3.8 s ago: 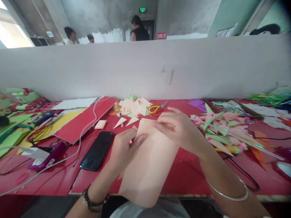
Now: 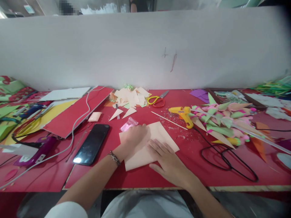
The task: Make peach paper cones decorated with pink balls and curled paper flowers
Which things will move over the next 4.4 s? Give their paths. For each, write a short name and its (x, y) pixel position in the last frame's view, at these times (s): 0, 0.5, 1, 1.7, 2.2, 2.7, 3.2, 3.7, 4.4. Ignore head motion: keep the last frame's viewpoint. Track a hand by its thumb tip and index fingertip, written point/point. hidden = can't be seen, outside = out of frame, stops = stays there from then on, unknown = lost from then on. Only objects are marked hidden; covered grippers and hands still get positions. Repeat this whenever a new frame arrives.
peach paper sheet: (148, 145) (148, 143) (147, 144) (147, 144) (145, 143) (155, 132) (141, 148) (142, 141) (165, 157)
left hand: (143, 131)/(143, 130) (152, 150)/(158, 140) (134, 194)/(143, 168) (120, 194)/(130, 175) (133, 174)/(132, 159) (146, 146)/(140, 151) (110, 146)/(117, 146) (120, 135)/(127, 132) (116, 130)/(116, 136)
right hand: (151, 165)/(147, 147) (157, 185)/(150, 159) (154, 193)/(144, 165) (183, 160)/(180, 151) (161, 155)/(155, 152) (151, 144)/(149, 145) (172, 132)/(171, 138) (165, 134)/(160, 136) (172, 134)/(176, 143)

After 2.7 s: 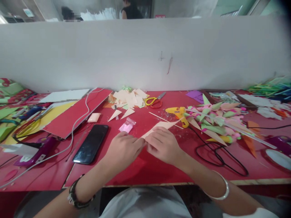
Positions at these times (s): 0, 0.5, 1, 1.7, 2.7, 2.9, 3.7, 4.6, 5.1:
peach paper sheet: (152, 130) (139, 145) (140, 138) (160, 152) (148, 152) (147, 143) (154, 136) (142, 136) (145, 137)
left hand: (144, 144)/(138, 149) (110, 143)/(117, 145) (119, 133)/(125, 130) (115, 129)/(115, 134) (141, 136)/(135, 140) (132, 134)/(133, 137) (102, 113)/(104, 116) (152, 148)/(151, 140) (158, 167)/(154, 131)
right hand: (149, 142)/(146, 143) (168, 130)/(167, 136) (160, 131)/(156, 134) (167, 131)/(171, 140) (151, 133)/(153, 139) (161, 127)/(162, 134) (165, 122)/(163, 127) (140, 161)/(144, 139) (144, 164)/(147, 143)

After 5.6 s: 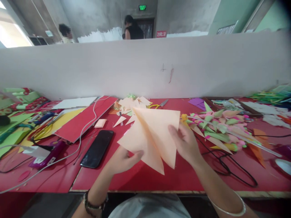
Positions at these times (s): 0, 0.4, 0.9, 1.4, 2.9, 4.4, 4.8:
peach paper sheet: (152, 134) (146, 139) (148, 144) (147, 143) (161, 137) (163, 167) (164, 165)
peach paper half sheet: hidden hidden hidden hidden (116, 140) hidden (146, 107)
left hand: (141, 151)/(143, 148) (128, 119)/(124, 106) (129, 110)/(123, 124) (135, 110)/(127, 122) (100, 127)/(90, 117) unknown
right hand: (170, 128)/(165, 125) (165, 136)/(155, 135) (176, 124)/(170, 125) (180, 119)/(185, 132) (167, 144)/(164, 138) (174, 154)/(179, 164) (176, 153)/(175, 161)

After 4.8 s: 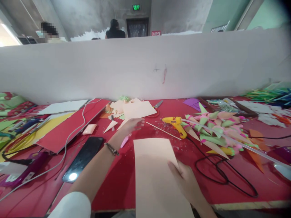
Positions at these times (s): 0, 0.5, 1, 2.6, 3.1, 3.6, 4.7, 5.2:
peach paper sheet: (157, 177) (151, 171) (151, 171) (151, 154) (153, 157) (154, 157) (151, 163) (151, 164)
left hand: (142, 119)/(145, 121) (135, 137)/(137, 143) (138, 156)/(140, 157) (148, 153)/(150, 160) (148, 152)/(152, 161) (148, 156)/(152, 165) (148, 159)/(155, 154) (146, 158)/(152, 155)
right hand: (169, 163)/(169, 170) (172, 159)/(167, 145) (170, 168)/(166, 171) (159, 141)/(155, 134) (160, 141)/(156, 137) (160, 141)/(156, 139) (156, 144)/(158, 152) (156, 145)/(154, 150)

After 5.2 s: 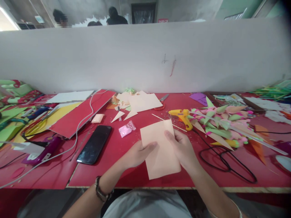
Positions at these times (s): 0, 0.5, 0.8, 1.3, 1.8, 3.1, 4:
peach paper sheet: (160, 149) (160, 156) (162, 175) (152, 167) (158, 166) (155, 164) (156, 156)
left hand: (156, 143)/(160, 142) (149, 144)/(153, 143) (153, 150)/(149, 151) (144, 147)/(131, 154) (151, 147)/(140, 156) (144, 145)/(141, 152) (155, 154)/(154, 156)
right hand: (166, 132)/(163, 137) (165, 137)/(167, 145) (156, 149)/(160, 158) (165, 149)/(170, 159) (156, 147)/(155, 151) (159, 148)/(161, 156) (151, 163)/(154, 150)

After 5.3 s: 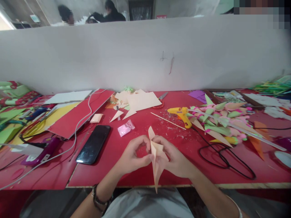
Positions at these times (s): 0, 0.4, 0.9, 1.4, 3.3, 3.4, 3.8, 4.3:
peach paper sheet: (156, 157) (156, 143) (154, 143) (155, 149) (198, 136) (193, 137) (171, 146) (169, 157)
small peach paper piece: hidden hidden hidden hidden (108, 119) (113, 119) (143, 128) (143, 128)
left hand: (155, 156)/(148, 151) (148, 147)/(144, 131) (141, 127)/(143, 119) (144, 123)/(136, 135) (93, 123)/(98, 117) (107, 125)/(110, 115) (126, 137)/(141, 132) (161, 168)/(166, 147)
right hand: (153, 158)/(151, 149) (158, 143)/(154, 142) (168, 140)/(165, 142) (174, 130)/(173, 138) (209, 137)/(204, 133) (194, 143)/(188, 139) (175, 162)/(165, 159) (181, 167)/(177, 170)

